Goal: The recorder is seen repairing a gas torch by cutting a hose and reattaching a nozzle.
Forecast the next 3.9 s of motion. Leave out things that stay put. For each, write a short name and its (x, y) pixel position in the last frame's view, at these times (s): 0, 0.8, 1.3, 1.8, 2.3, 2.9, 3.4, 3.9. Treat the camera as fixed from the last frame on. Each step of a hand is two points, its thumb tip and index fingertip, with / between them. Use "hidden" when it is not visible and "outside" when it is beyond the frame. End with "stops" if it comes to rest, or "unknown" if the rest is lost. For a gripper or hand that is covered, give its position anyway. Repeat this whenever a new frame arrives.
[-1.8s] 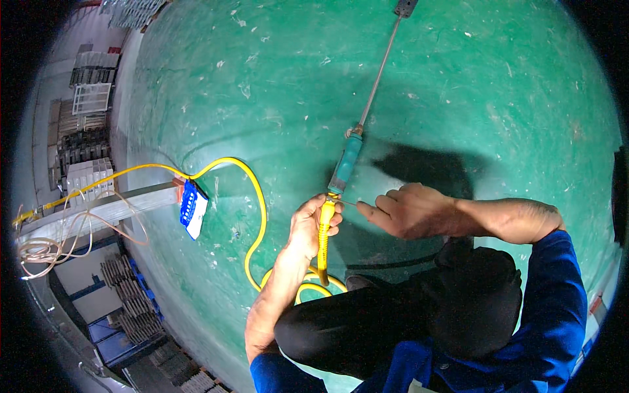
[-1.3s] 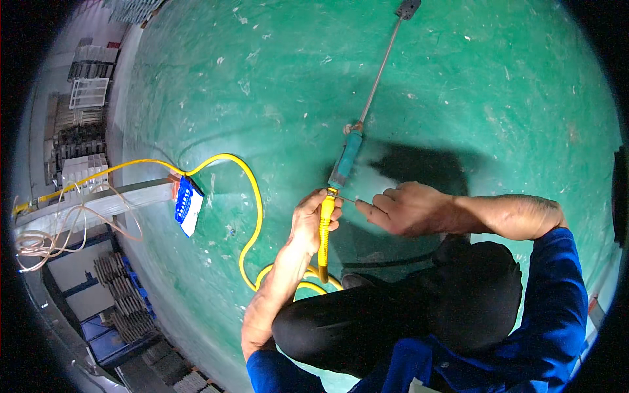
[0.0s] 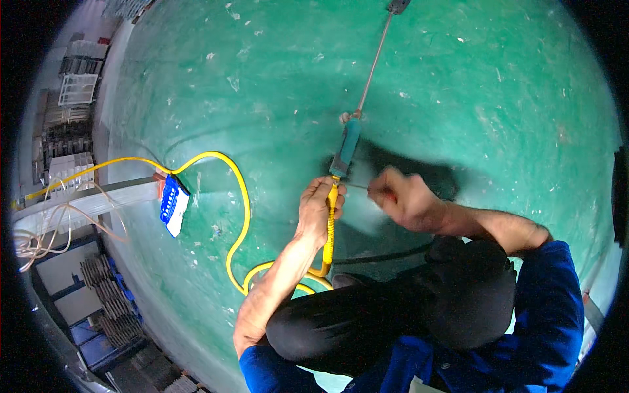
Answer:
gas torch with teal handle: (352, 133) (349, 125) (356, 119) (361, 120) (369, 119) (374, 117) stops
yellow gas hose: (331, 211) (335, 205) (346, 201) (350, 199) (361, 195) (370, 192) stops
small red-handled screwdriver: (367, 189) (374, 182) (383, 173) (385, 172) (394, 168) (398, 167) stops
metal hose clamp: (335, 182) (337, 174) (348, 168) (352, 167) (362, 165) hidden hidden hidden
left hand: (326, 179)/(334, 182) (329, 172)/(336, 175) (343, 169)/(349, 171) (348, 169)/(352, 172) (358, 164)/(363, 166) (368, 164)/(372, 164) stops
right hand: (374, 195)/(377, 186) (374, 185)/(376, 184) (385, 170)/(391, 175) (389, 172)/(393, 175) (400, 165)/(402, 172) (404, 166)/(409, 174) (408, 167)/(408, 166) (406, 170)/(402, 162)

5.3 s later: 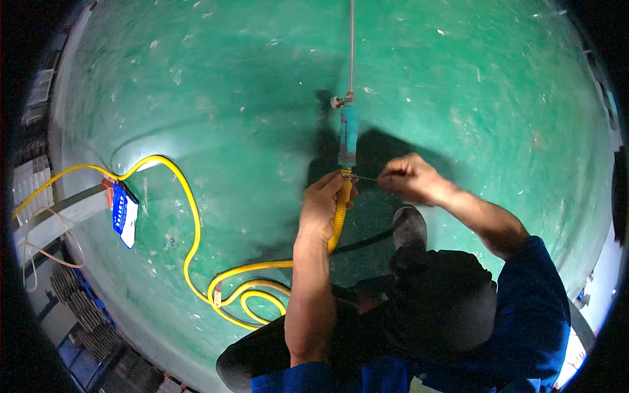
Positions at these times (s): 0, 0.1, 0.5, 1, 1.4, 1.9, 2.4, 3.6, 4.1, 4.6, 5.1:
gas torch with teal handle: (349, 120) (348, 116) (331, 112) (307, 101) (321, 104) (356, 110) (367, 111) (324, 99) (312, 99) (322, 104) (316, 104)
yellow gas hose: (342, 204) (341, 201) (319, 198) (286, 198) (310, 195) (354, 195) (367, 197) (309, 188) (295, 186) (306, 190) (303, 191)
small red-handled screwdriver: (375, 180) (373, 178) (348, 167) (338, 160) (330, 154) (395, 166) (414, 168) (371, 164) (359, 139) (331, 120) (302, 102)
metal hose clamp: (347, 176) (346, 172) (320, 168) (315, 164) (311, 161) (358, 165) (373, 167) (311, 159) (297, 160) (309, 165) (302, 166)
left hand: (338, 175)/(347, 171) (337, 174)/(346, 171) (308, 171)/(321, 165) (275, 167)/(283, 160) (308, 167)/(309, 161) (347, 178)/(353, 163) (374, 179)/(374, 165) (300, 161)/(317, 154) (285, 161)/(307, 154) (298, 167)/(313, 160) (295, 170)/(295, 162)
right hand: (382, 187)/(384, 187) (377, 180)/(379, 184) (366, 172)/(357, 164) (306, 165)/(304, 155) (333, 156)/(339, 145) (402, 172)/(399, 164) (420, 171)/(419, 166) (378, 172)/(371, 163) (360, 148)/(352, 152) (312, 117)/(313, 126) (307, 119)/(305, 128)

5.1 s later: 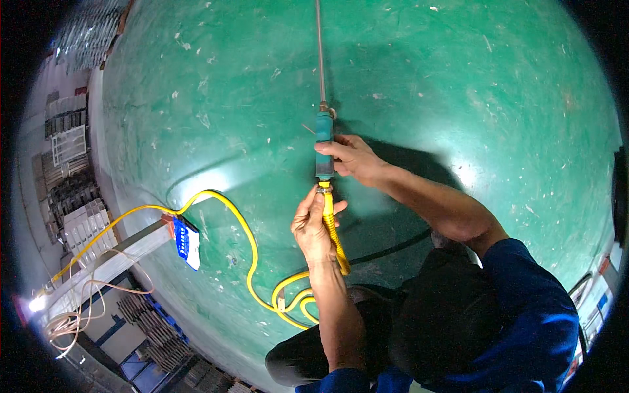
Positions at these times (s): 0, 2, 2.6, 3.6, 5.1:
gas torch with teal handle: (324, 129) (345, 140) (341, 137) (339, 137) (346, 139)
yellow gas hose: (328, 212) (356, 220) (350, 221) (350, 221) (364, 225)
small red-handled screwdriver: (311, 131) (382, 178) (377, 197) (371, 198) (376, 190)
metal hose clamp: (324, 190) (353, 199) (347, 199) (345, 198) (357, 194)
left hand: (317, 195)/(318, 186) (338, 181)/(357, 180) (330, 182)/(356, 179) (328, 180)/(353, 178) (345, 176)/(354, 181)
right hand: (318, 147)/(321, 152) (397, 185)/(387, 173) (393, 203)/(380, 191) (395, 211)/(376, 194) (382, 194)/(381, 187)

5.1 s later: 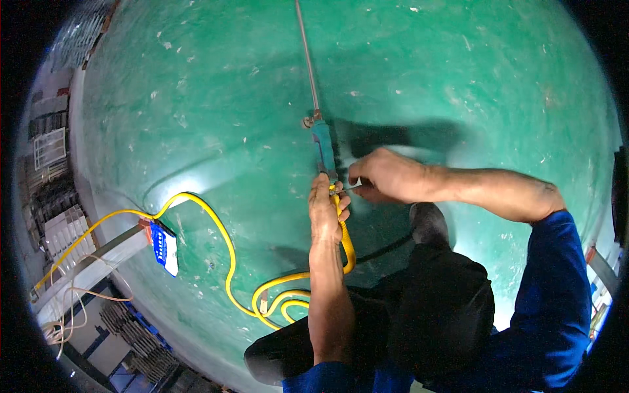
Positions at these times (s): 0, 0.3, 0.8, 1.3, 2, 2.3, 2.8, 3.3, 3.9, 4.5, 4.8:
gas torch with teal handle: (322, 136) (317, 140) (317, 144) (316, 144) (317, 145) (299, 157) (284, 159) (232, 206) (198, 230) (169, 264) (206, 227)
yellow gas hose: (342, 222) (345, 229) (352, 236) (350, 230) (355, 231) (349, 236) (347, 234) (347, 212) (347, 213) (344, 179) (350, 181)
small red-handled screwdriver: (354, 186) (348, 193) (350, 191) (350, 181) (347, 187) (346, 189) (344, 188) (365, 182) (370, 171) (374, 174) (381, 167)
metal hose clamp: (334, 192) hidden hidden hidden hidden hidden hidden (340, 186) (344, 179) (348, 171) (355, 175)
left hand: (321, 173)/(331, 178) (321, 172)/(329, 177) (328, 171)/(335, 175) (328, 170)/(337, 176) (330, 168)/(339, 174) (324, 171)/(331, 176) (326, 168)/(331, 171) (337, 185)/(342, 166) (350, 187)/(332, 154) (357, 180)/(334, 147) (358, 182)/(342, 153)
right hand: (359, 190)/(359, 183) (355, 198)/(357, 194) (358, 193)/(361, 191) (372, 188)/(359, 183) (367, 188)/(359, 184) (357, 193)/(351, 191) (353, 188)/(348, 186) (376, 184)/(367, 184) (381, 172)/(374, 167) (380, 179)/(371, 182) (388, 173)/(387, 176)

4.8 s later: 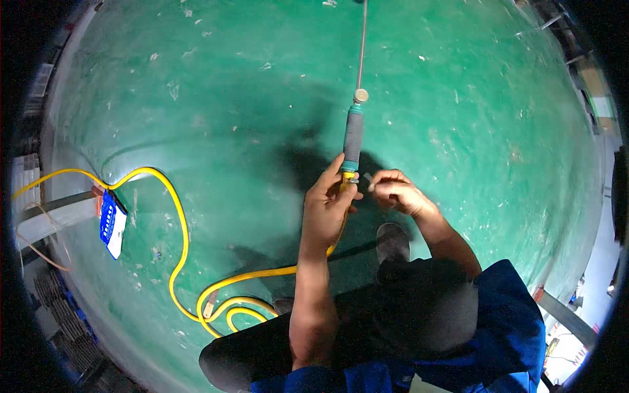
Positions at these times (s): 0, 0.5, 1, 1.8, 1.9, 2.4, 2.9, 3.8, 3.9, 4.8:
gas torch with teal handle: (355, 123) (395, 116) (430, 83) (420, 148) (428, 150) stops
yellow gas hose: (346, 184) (363, 205) (367, 198) (385, 179) (382, 177) (377, 184) (381, 176) (384, 217) (383, 219) (374, 214)
small red-handled screwdriver: (371, 181) (376, 131) (411, 95) (397, 148) (406, 142) (449, 168) (460, 172) (439, 162) (438, 161) (431, 169)
metal hose clamp: (352, 180) (364, 182) (367, 188) (394, 171) (392, 168) (396, 170) (394, 174) (394, 181) (394, 181) (384, 185)
left hand: (354, 186)/(344, 158) (360, 187)/(368, 186) (362, 191)/(375, 187) (397, 181)/(388, 156) (393, 177)/(386, 152) (390, 181)/(380, 154) (384, 182)/(378, 155) (384, 181)/(401, 189) (385, 183)/(400, 188) (369, 177)/(389, 176)
right hand: (376, 186)/(373, 190) (353, 132)/(354, 141) (387, 92)/(383, 97) (387, 154)/(403, 159) (390, 149)/(398, 150) (408, 179)/(397, 167) (413, 185)/(405, 179) (407, 187)/(388, 177) (406, 188)/(388, 179) (395, 186)/(383, 183)

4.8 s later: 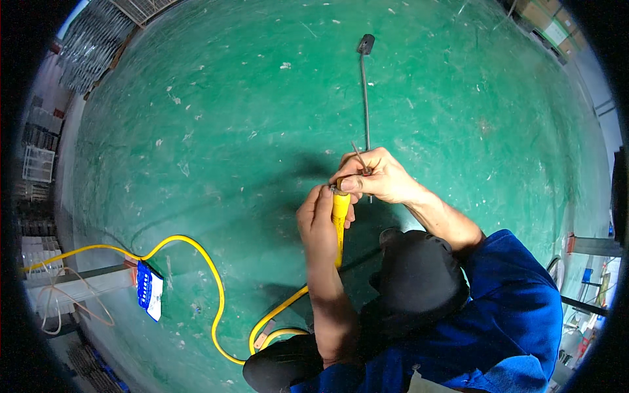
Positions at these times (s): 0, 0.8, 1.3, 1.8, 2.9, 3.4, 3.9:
gas torch with teal handle: (368, 138) (362, 155) (347, 126) (348, 134) (329, 167) (323, 161) (302, 159)
yellow gas hose: (340, 210) (345, 205) (345, 208) (348, 208) (358, 225) (352, 219) (332, 216)
small red-handled screwdriver: (364, 165) (369, 131) (360, 102) (359, 109) (339, 145) (373, 197) (352, 183)
metal hose clamp: (337, 188) (337, 187) (341, 188) (344, 191) (349, 207) (345, 200) (325, 202)
left hand: (326, 186)/(342, 182) (337, 191)/(342, 179) (341, 192)/(346, 187) (342, 193)/(348, 188) (328, 188)/(351, 193) (327, 182)/(345, 189) (303, 188)/(325, 186)
right hand: (340, 184)/(337, 187) (354, 139)/(358, 138) (343, 110)/(341, 105) (344, 118)/(341, 111) (327, 154)/(322, 152) (378, 202)/(368, 196) (365, 189)/(351, 180)

